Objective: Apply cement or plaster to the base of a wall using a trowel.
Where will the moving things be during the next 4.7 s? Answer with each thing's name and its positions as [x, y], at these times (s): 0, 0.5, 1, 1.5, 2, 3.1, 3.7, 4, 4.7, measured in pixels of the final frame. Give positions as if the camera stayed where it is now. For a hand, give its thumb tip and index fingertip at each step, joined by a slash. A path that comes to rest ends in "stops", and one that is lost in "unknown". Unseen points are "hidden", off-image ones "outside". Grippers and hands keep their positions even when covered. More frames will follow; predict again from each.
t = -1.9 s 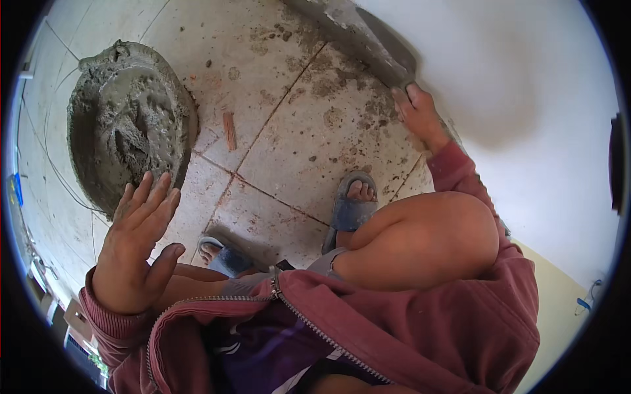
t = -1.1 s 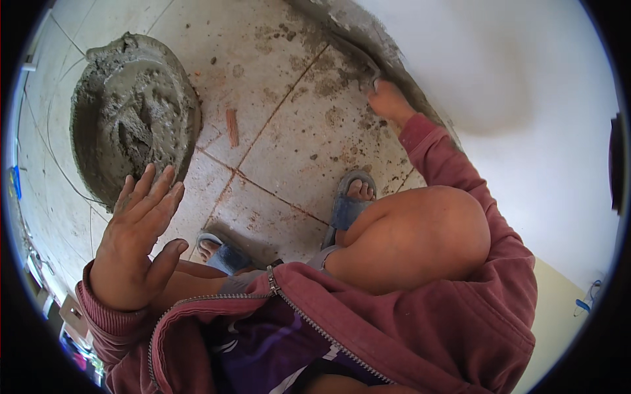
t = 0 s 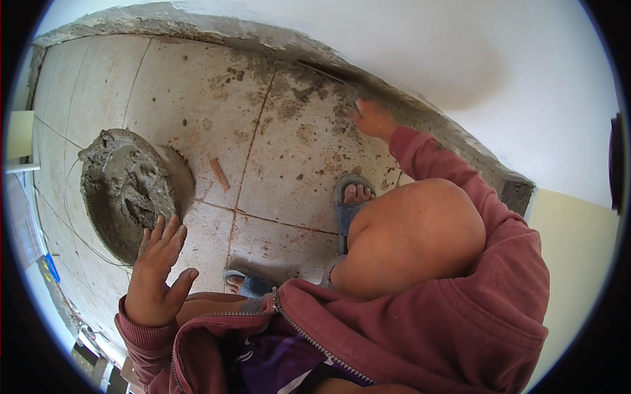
pointed metal trowel with wooden handle: [335, 80] [345, 85] [323, 76] [311, 81] [301, 53] [286, 57] [282, 55] [281, 61] [304, 67]
left hand: [193, 278]/[182, 230] [197, 270]/[190, 222] [192, 270]/[182, 223] [191, 280]/[182, 231] [188, 288]/[175, 243] [183, 292]/[170, 245] [186, 291]/[177, 244] [195, 288]/[188, 241] [196, 287]/[185, 243]
right hand: [349, 111]/[359, 110] [362, 114]/[372, 112] [337, 106]/[349, 105] [324, 113]/[336, 109] [308, 87]/[323, 91] [291, 84]/[307, 82] [294, 82]/[311, 82] [292, 89]/[308, 87] [316, 102]/[331, 101]

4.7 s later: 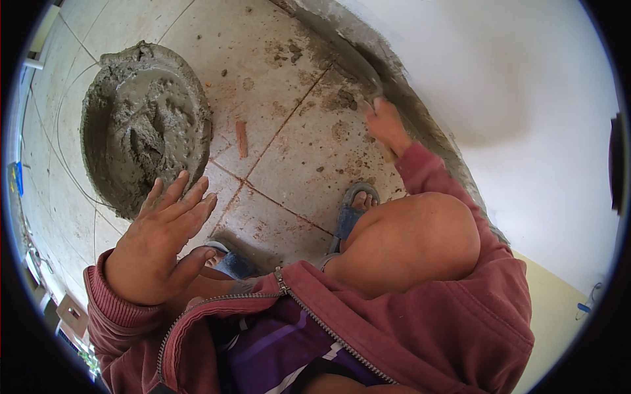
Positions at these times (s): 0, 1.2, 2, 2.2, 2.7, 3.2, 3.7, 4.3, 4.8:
pointed metal trowel with wooden handle: [362, 69] [350, 64] [354, 43] [332, 38] [330, 70] [382, 126] [324, 67] [329, 67] [322, 51]
right hand: [361, 104]/[373, 109] [354, 94]/[366, 97] [352, 75]/[363, 81] [337, 67]/[346, 74] [339, 102]/[347, 103] [388, 156]/[394, 154] [349, 103]/[352, 98] [347, 100]/[354, 95] [338, 90]/[342, 84]

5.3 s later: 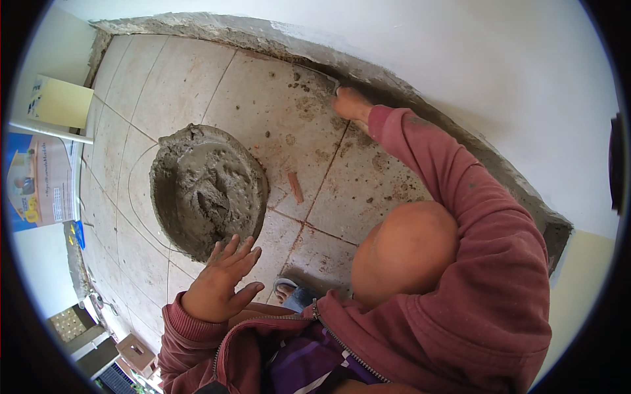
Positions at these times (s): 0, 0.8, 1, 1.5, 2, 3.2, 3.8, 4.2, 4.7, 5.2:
pointed metal trowel with wooden handle: [321, 76] [318, 76] [321, 74] [341, 80] [351, 76] [374, 100] [410, 92] [379, 84] [344, 96] [342, 107]
right hand: [332, 103]/[341, 102] [325, 112]/[334, 111] [317, 110]/[322, 112] [348, 108]/[358, 113] [355, 102]/[367, 109] [388, 127]/[400, 128] [420, 129]/[426, 137] [392, 116]/[401, 122] [361, 127]/[369, 127] [355, 142]/[365, 135]

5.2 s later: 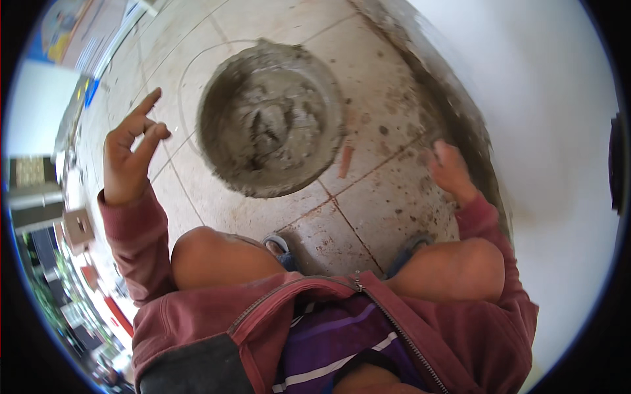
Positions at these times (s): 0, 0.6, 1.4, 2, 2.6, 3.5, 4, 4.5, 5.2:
pointed metal trowel with wooden handle: [429, 120] [292, 125] [431, 78] [425, 82] [441, 90] [421, 90] [321, 88] [327, 130] [417, 78]
mortar-crusted bucket with wire handle: [270, 119] [265, 122] [267, 119] [272, 123] [272, 125] [271, 127] [272, 114] [280, 103] [273, 121]
left hand: [172, 144]/[172, 119] [218, 153]/[221, 147] [207, 162]/[223, 145] [200, 165]/[207, 152] [197, 168]/[205, 157] [195, 166]/[205, 155] [207, 141]/[216, 137] [220, 134]/[234, 125] [186, 135]/[204, 139]
right hand: [423, 155]/[433, 154] [329, 112]/[311, 103] [440, 110]/[446, 100] [423, 107]/[422, 114] [441, 116]/[440, 125] [421, 115]/[425, 124] [374, 81]/[366, 69] [371, 126]/[357, 111] [414, 106]/[419, 109]

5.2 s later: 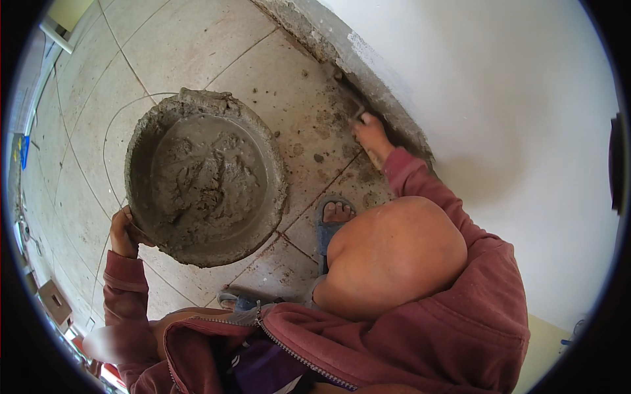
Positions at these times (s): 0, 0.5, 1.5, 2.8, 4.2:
pointed metal trowel with wooden handle: [349, 93] [344, 76] [348, 98] [336, 73] [359, 90]
right hand: [348, 122]/[353, 124] [345, 100]/[346, 109] [347, 126]/[351, 131] [335, 101]/[339, 110] [354, 122]/[356, 134]

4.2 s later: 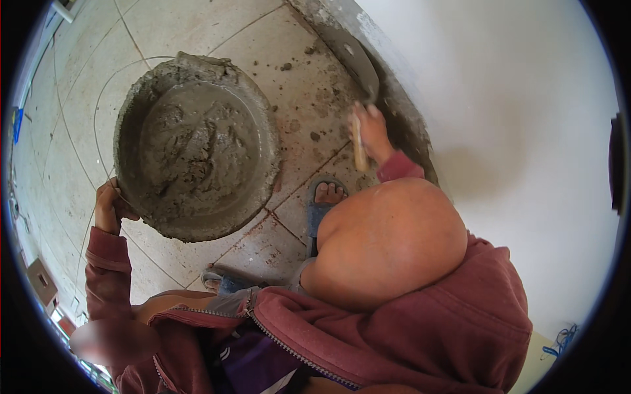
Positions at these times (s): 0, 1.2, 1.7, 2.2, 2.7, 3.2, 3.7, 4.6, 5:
pointed metal trowel with wooden handle: [362, 71] [370, 91] [377, 76] [360, 82] [371, 79] [366, 84] [387, 88] [375, 82] [361, 74]
right hand: [354, 103]/[355, 115] [368, 122]/[371, 132] [379, 109]/[381, 121] [361, 108]/[365, 117] [374, 109]/[376, 121] [362, 109]/[365, 120] [382, 122]/[385, 136] [371, 115]/[377, 126] [351, 105]/[357, 112]

